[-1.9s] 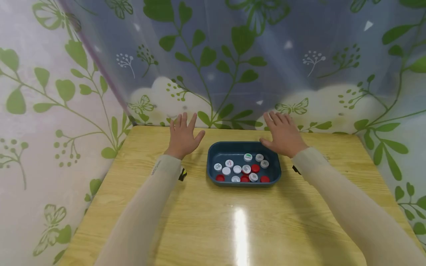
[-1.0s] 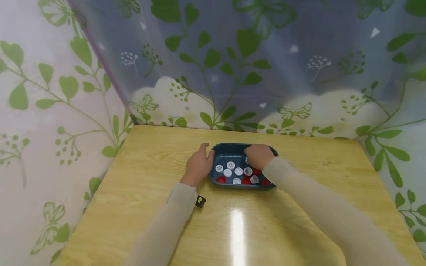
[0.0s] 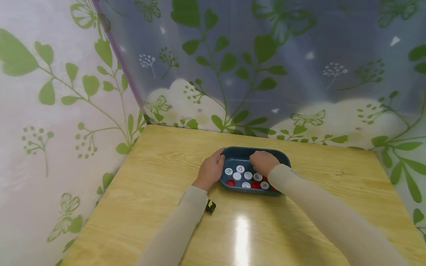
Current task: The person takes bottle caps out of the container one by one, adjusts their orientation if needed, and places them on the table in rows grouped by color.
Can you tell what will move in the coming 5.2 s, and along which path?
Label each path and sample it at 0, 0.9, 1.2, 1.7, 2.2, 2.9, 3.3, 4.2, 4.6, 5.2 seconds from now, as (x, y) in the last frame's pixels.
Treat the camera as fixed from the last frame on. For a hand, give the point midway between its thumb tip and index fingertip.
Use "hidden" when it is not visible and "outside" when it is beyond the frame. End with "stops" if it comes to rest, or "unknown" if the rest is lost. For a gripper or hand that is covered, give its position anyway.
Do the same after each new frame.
white bottle cap with green logo: hidden (248, 158) (238, 208) (225, 205) (224, 200) stops
white bottle cap with gray square mark: (258, 177) (258, 177) (258, 177) (258, 177) (258, 177) (258, 177) (258, 177) (262, 174) (264, 172) (248, 188)
right hand: (253, 165) (246, 161) (239, 203) (227, 203) (225, 198) (231, 195) (263, 168) (259, 173) (259, 171) (245, 185)

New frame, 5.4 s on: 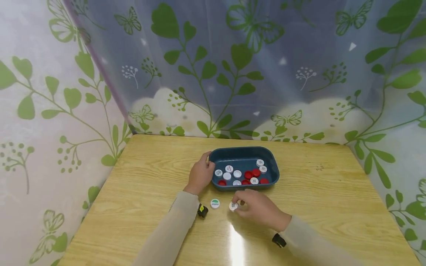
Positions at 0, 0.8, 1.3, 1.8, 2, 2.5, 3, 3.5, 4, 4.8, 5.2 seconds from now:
white bottle cap with gray square mark: (233, 206) (227, 203) stops
white bottle cap with pink mark: (229, 168) (229, 168) (229, 168) (229, 168) (229, 168) (229, 168) (229, 168) (232, 168) (231, 169) (231, 169) (224, 154)
right hand: (232, 204) (227, 201) (227, 201) (226, 197) (227, 201) (227, 203) (237, 163) (231, 165) (230, 169) (229, 168) (223, 159)

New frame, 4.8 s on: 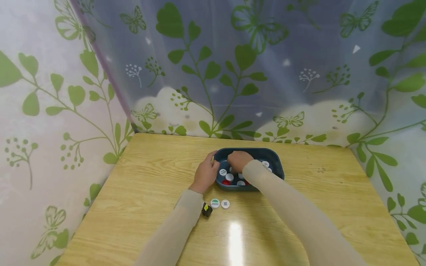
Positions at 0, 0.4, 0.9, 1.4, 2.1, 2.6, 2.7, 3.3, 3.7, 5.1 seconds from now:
white bottle cap with pink mark: (232, 169) (226, 154) (239, 207) (236, 204) stops
right hand: (231, 168) (225, 159) (237, 206) (235, 202) (233, 202) (232, 203) (232, 203) (237, 174) (241, 172) (236, 174)

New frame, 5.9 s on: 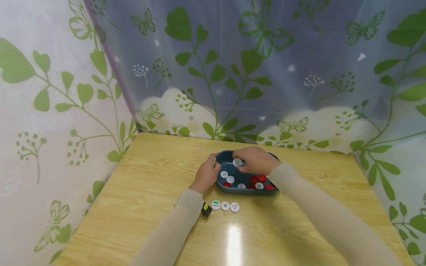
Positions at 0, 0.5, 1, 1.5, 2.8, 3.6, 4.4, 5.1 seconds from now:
white bottle cap with teal print: (237, 162) (253, 219) (248, 214) (249, 212) (245, 208) stops
white bottle cap with small gray emblem: (271, 173) (271, 173) (271, 173) (271, 173) (271, 173) (270, 175) (267, 170) (262, 169)
right hand: (234, 165) (249, 215) (245, 211) (246, 210) (245, 206) (269, 172) (263, 171) (258, 167)

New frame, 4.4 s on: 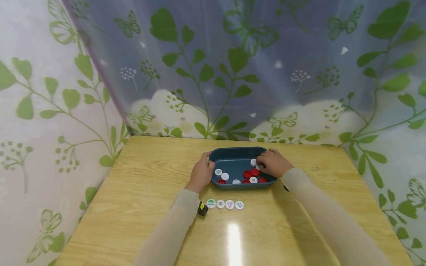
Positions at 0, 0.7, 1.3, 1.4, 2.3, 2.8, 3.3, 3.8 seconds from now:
white bottle cap with small gray emblem: (259, 167) (255, 166) (253, 166) (253, 166) (255, 193) (250, 205) stops
right hand: (256, 167) (251, 164) (251, 164) (252, 165) (254, 190) (247, 203) stops

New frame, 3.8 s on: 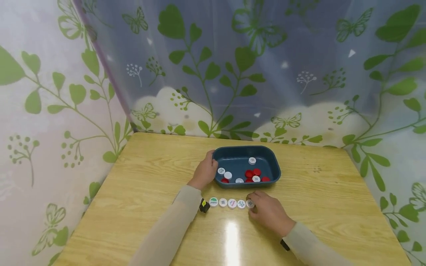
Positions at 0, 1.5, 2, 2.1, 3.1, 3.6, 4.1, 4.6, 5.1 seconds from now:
white bottle cap with dark print: (252, 160) (252, 160) (251, 161) (250, 161) (249, 163) (247, 162) (229, 227) (219, 220) (216, 218)
left hand: (215, 153) (214, 154) (212, 155) (211, 156) (210, 160) stops
right hand: (248, 201) (255, 159) (252, 160) (251, 160) (249, 163) (248, 161) (228, 224) (220, 218) (217, 224)

